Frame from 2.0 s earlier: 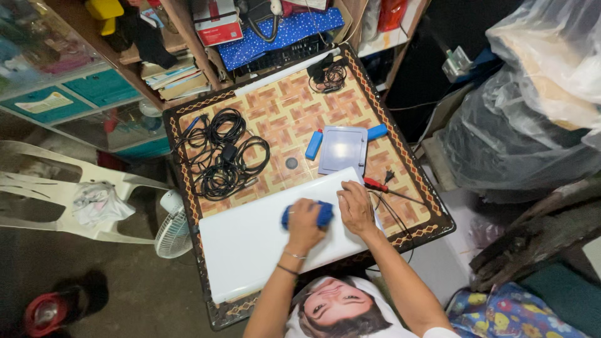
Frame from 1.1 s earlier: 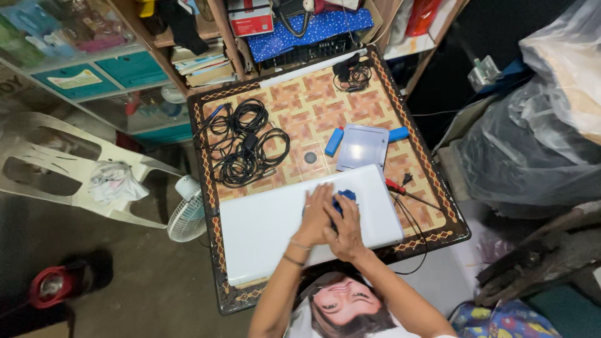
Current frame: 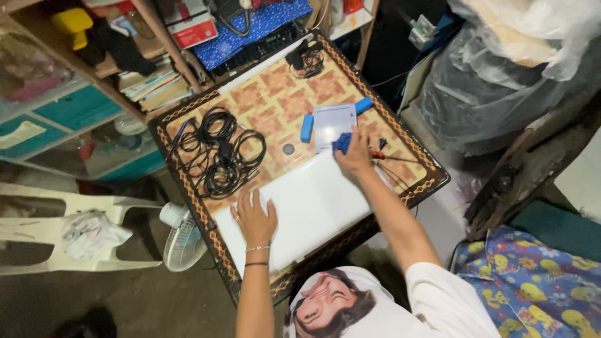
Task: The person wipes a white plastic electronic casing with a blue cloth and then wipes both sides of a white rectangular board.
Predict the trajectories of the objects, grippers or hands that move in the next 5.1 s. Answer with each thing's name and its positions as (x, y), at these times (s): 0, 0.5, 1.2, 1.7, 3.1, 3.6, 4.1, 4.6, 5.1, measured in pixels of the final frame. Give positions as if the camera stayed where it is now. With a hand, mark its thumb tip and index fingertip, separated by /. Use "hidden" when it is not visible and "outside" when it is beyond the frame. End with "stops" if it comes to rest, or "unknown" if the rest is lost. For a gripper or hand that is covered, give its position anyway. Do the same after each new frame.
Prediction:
blue cloth: (344, 144) (296, 186) (272, 211) (361, 160) (375, 187) (300, 238) (305, 177) (341, 161) (265, 219)
white rectangular plastic casing: (302, 211) (308, 207) (319, 200) (317, 202) (317, 201) (319, 203) (314, 205) (315, 204) (321, 207)
left hand: (271, 203)/(255, 191) (258, 202)/(256, 192) (247, 199)/(242, 195) (248, 200)/(244, 200) (245, 201)/(241, 198) (249, 202)/(243, 197) (245, 204)/(241, 200) stops
right hand: (339, 151)/(356, 127) (297, 192)/(296, 184) (272, 227)/(269, 211) (354, 162)/(359, 156) (369, 187)/(371, 181) (303, 250)/(297, 237) (302, 182)/(302, 172) (336, 164)/(341, 153) (262, 230)/(261, 219)

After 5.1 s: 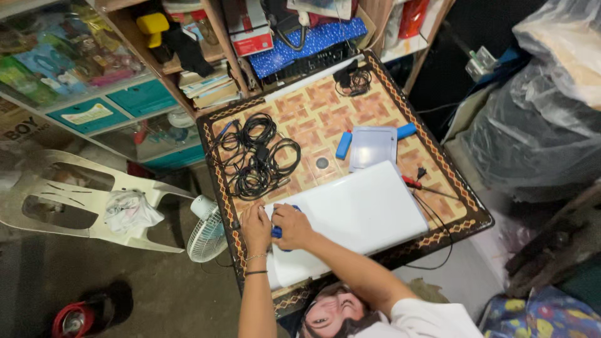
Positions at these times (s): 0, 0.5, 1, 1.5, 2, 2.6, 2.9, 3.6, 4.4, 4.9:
blue cloth: (281, 225) (374, 166) (300, 205) (298, 201) (366, 163) (313, 213) (350, 192) (337, 211) (323, 222) (312, 215)
left hand: (261, 208)/(262, 203) (265, 206)/(264, 203) (257, 206)/(260, 206) (259, 206)/(263, 206) (258, 204)/(263, 205) (262, 207)/(262, 209) (262, 208)/(261, 209) (339, 225)/(331, 192) (302, 215)/(295, 214) (266, 198)/(259, 187)
right hand: (276, 236)/(277, 225) (370, 167)/(374, 160) (299, 210)/(296, 196) (292, 200)/(289, 185) (361, 162)/(367, 158) (308, 217)/(306, 193) (339, 197)/(352, 173) (338, 198)/(327, 182) (331, 214)/(345, 200) (335, 200)/(341, 201)

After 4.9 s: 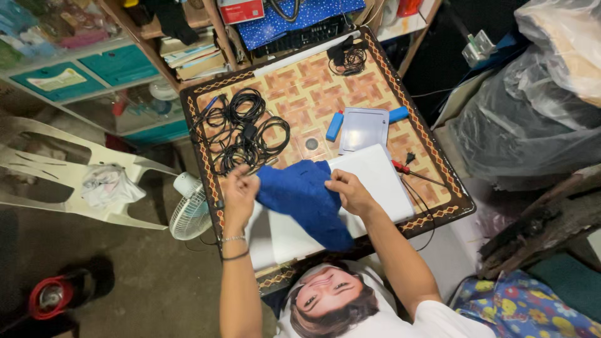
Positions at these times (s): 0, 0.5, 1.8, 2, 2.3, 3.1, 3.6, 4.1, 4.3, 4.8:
blue cloth: (302, 198) (310, 193) (316, 212) (317, 212) (287, 163) (293, 165) (285, 148) (301, 184) (297, 197) (311, 186)
left hand: (256, 178)/(249, 167) (297, 196)/(289, 196) (300, 208)/(283, 211) (300, 198)/(294, 200) (227, 183)/(228, 181) (251, 174)/(245, 166) (231, 144)/(219, 137) (230, 171)/(213, 161) (223, 187)/(206, 176) (264, 163)/(259, 157)
right hand: (327, 183)/(332, 185) (317, 186)/(303, 190) (330, 211)/(342, 212) (330, 181)/(331, 183) (362, 139)/(358, 142) (347, 149)/(348, 138) (338, 128)/(343, 113) (356, 156)/(368, 141) (376, 176)/(388, 160) (337, 144)/(338, 135)

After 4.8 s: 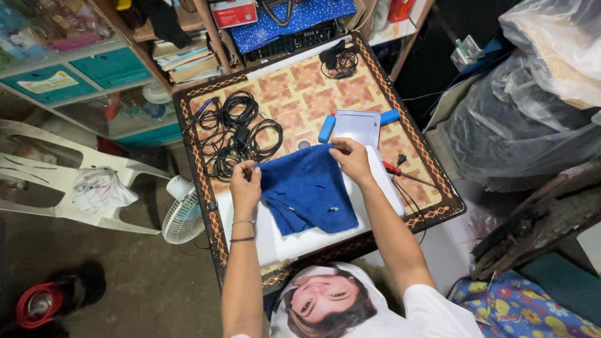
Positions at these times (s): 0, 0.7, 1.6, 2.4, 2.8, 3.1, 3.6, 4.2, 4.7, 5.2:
blue cloth: (305, 192) (304, 184) (296, 225) (292, 187) (293, 185) (291, 181) (296, 193) (311, 189) (295, 194) (300, 207)
left hand: (258, 168)/(253, 163) (252, 168)/(247, 163) (230, 216)/(212, 205) (243, 180)/(233, 173) (241, 180)/(233, 176) (239, 169)/(230, 165) (258, 204)/(251, 199) (284, 200)/(279, 179) (285, 205)/(274, 183) (308, 228)/(291, 195)
right hand: (331, 151)/(332, 141) (338, 144)/(340, 134) (362, 191)/(365, 174) (327, 152)/(329, 138) (330, 152)/(332, 143) (323, 147)/(326, 135) (338, 178)/(335, 172) (284, 194)/(282, 171) (304, 188)/(309, 163) (301, 199)/(308, 190)

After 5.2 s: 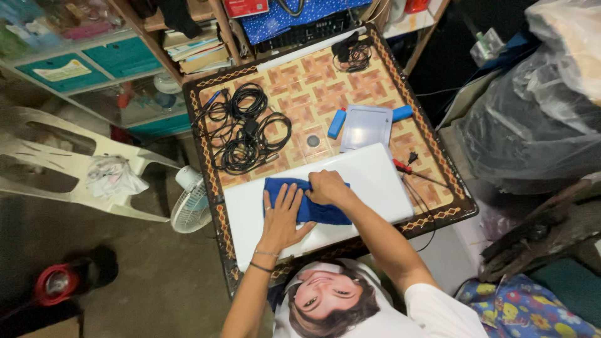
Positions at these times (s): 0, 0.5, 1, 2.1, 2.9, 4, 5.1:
blue cloth: (306, 202) (309, 198) (318, 201) (354, 184) (324, 176) (273, 214) (254, 194)
white rectangular plastic casing: (318, 206) (318, 206) (318, 206) (323, 199) (324, 200) (321, 197) (319, 193)
left hand: (314, 224)/(298, 190) (294, 210)/(285, 184) (302, 204)/(299, 187) (256, 191)/(239, 178) (249, 192)/(241, 183) (286, 208)/(257, 194) (259, 189)/(245, 176)
right hand: (308, 194)/(315, 185) (305, 179)/(297, 177) (329, 189)/(323, 164) (334, 195)/(334, 174) (307, 187)/(306, 165) (355, 164)/(363, 143) (356, 161)/(368, 137)

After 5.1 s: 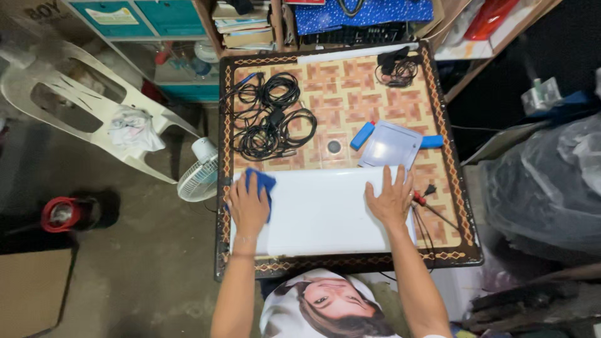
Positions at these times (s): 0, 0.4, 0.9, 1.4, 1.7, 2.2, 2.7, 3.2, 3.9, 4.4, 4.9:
blue cloth: (256, 193) (251, 190) (278, 245) (335, 200) (305, 222) (350, 222) (351, 243) (339, 237) (322, 241) (335, 230) (349, 223)
white rectangular plastic casing: (321, 211) (324, 210) (319, 215) (318, 217) (312, 218) (311, 218) (314, 218) (310, 222) (312, 216) (303, 216) (310, 216)
left hand: (262, 190)/(252, 173) (257, 185)/(246, 168) (282, 260)/(292, 236) (345, 217)/(345, 190) (308, 231)/(315, 210) (351, 235)/(362, 216) (354, 257)/(370, 242) (345, 250)/(359, 236) (326, 255)/(342, 241) (348, 241)/(355, 222) (362, 237)/(371, 220)
right hand: (367, 188)/(387, 167) (368, 187)/(387, 166) (367, 197)/(384, 171) (366, 199)/(383, 173) (367, 198)/(385, 173) (375, 195)/(382, 175) (378, 194)/(386, 175) (378, 194)/(386, 176) (387, 191)/(392, 179) (376, 195)/(383, 181) (381, 196)/(385, 181)

